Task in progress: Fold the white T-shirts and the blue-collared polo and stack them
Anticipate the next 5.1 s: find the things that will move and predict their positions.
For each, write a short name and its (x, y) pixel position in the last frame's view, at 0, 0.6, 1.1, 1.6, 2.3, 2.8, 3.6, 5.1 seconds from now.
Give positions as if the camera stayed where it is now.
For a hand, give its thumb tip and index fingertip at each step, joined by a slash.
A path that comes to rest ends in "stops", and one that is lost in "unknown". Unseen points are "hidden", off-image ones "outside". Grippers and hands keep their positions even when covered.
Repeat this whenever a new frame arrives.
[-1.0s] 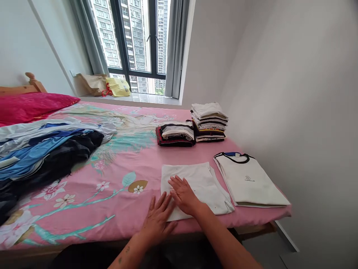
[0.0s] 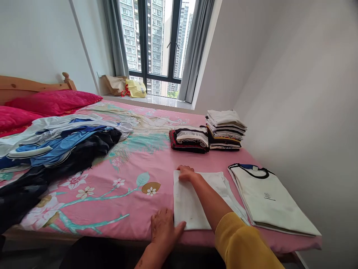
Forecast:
white T-shirt with black lettering: (205, 200) (205, 200) (205, 200) (205, 200) (205, 200) (205, 200) (205, 200) (195, 193)
left hand: (182, 220)/(174, 218) (181, 186)/(186, 180) (188, 185)/(184, 174) (187, 184)/(184, 174) (188, 184)/(184, 173) (197, 214)/(198, 197) (171, 211)/(178, 201) (177, 219)/(179, 211)
right hand: (182, 178)/(177, 171) (195, 178)/(192, 172) (216, 183)/(220, 176) (198, 178)/(201, 171) (219, 196)/(224, 187) (210, 208)/(211, 193) (189, 244)/(181, 224) (199, 169)/(200, 164)

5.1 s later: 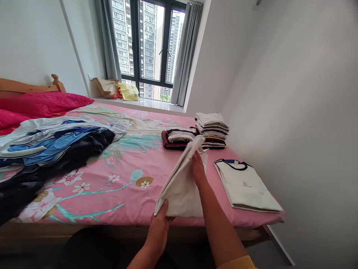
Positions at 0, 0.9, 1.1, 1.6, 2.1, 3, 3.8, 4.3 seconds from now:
white T-shirt with black lettering: (183, 183) (172, 192) stops
left hand: (167, 202)/(169, 197) (153, 221)/(148, 233) (146, 221)/(140, 233) (165, 190)/(161, 178) (154, 175)/(152, 168) (149, 161)/(151, 161) (144, 191)/(143, 182) (138, 208)/(139, 196)
right hand: (187, 163)/(188, 159) (195, 212)/(199, 215) (198, 211)/(201, 204) (181, 190)/(183, 181) (183, 178)/(184, 171) (187, 178)/(188, 172) (199, 195)/(198, 187) (208, 249)/(210, 236)

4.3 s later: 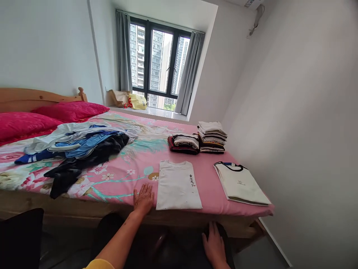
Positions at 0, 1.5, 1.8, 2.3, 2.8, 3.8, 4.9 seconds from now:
left hand: (152, 192)/(151, 185) (160, 182)/(158, 187) unknown
right hand: (207, 229)/(209, 221) (207, 239)/(205, 237) (207, 238)/(205, 236) (204, 237)/(202, 235) (208, 221)/(206, 219) (195, 175)/(195, 181) (194, 173)/(194, 179)

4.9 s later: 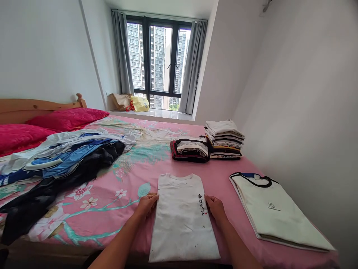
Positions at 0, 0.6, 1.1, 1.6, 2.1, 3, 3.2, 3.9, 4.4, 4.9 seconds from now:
left hand: (159, 195)/(154, 202) (161, 191)/(155, 198) (160, 193)/(155, 201) (160, 204)/(152, 213) (160, 213)/(151, 222) (161, 220)/(151, 229) (161, 223)/(150, 232) (159, 233)/(150, 248) (159, 247)/(149, 259) (159, 253)/(154, 263)
right hand: (205, 196)/(206, 203) (203, 192)/(203, 199) (203, 197)/(210, 207) (205, 206)/(212, 214) (207, 211)/(213, 219) (211, 218)/(217, 227) (210, 219)/(218, 228) (211, 225)/(220, 236) (215, 241)/(222, 253) (218, 248)/(216, 252)

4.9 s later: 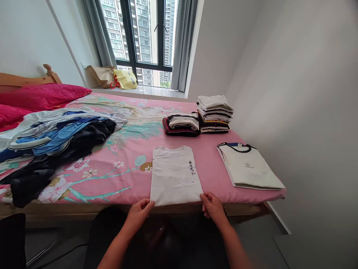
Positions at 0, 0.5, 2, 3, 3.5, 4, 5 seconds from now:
left hand: (155, 201)/(152, 208) (156, 199)/(150, 209) (171, 185)/(168, 173) (161, 158)/(156, 152) (160, 155)/(157, 149) (159, 155)/(156, 149) (153, 161)/(149, 154)
right hand: (201, 194)/(200, 197) (201, 193)/(201, 200) (177, 181)/(180, 171) (181, 160)/(186, 154) (179, 155)/(185, 150) (180, 154)/(187, 149) (190, 161)/(194, 155)

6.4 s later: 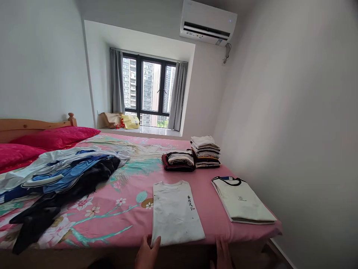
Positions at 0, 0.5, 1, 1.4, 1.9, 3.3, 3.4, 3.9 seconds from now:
white T-shirt with black lettering: (175, 211) (177, 210) (175, 210) (176, 214) (174, 213) (173, 227) stops
left hand: (157, 235)/(152, 235) (158, 239)/(155, 237) (164, 237)/(164, 242) (164, 244)/(165, 251) (165, 231)/(166, 233) (163, 201)/(160, 196) (161, 199)/(158, 192) (159, 200)/(154, 191)
right hand: (214, 255)/(215, 236) (217, 267)/(216, 256) (197, 253)/(193, 260) (191, 231)/(189, 238) (202, 224)/(200, 228) (183, 198)/(181, 195) (182, 196)/(180, 192) (183, 198)/(186, 190)

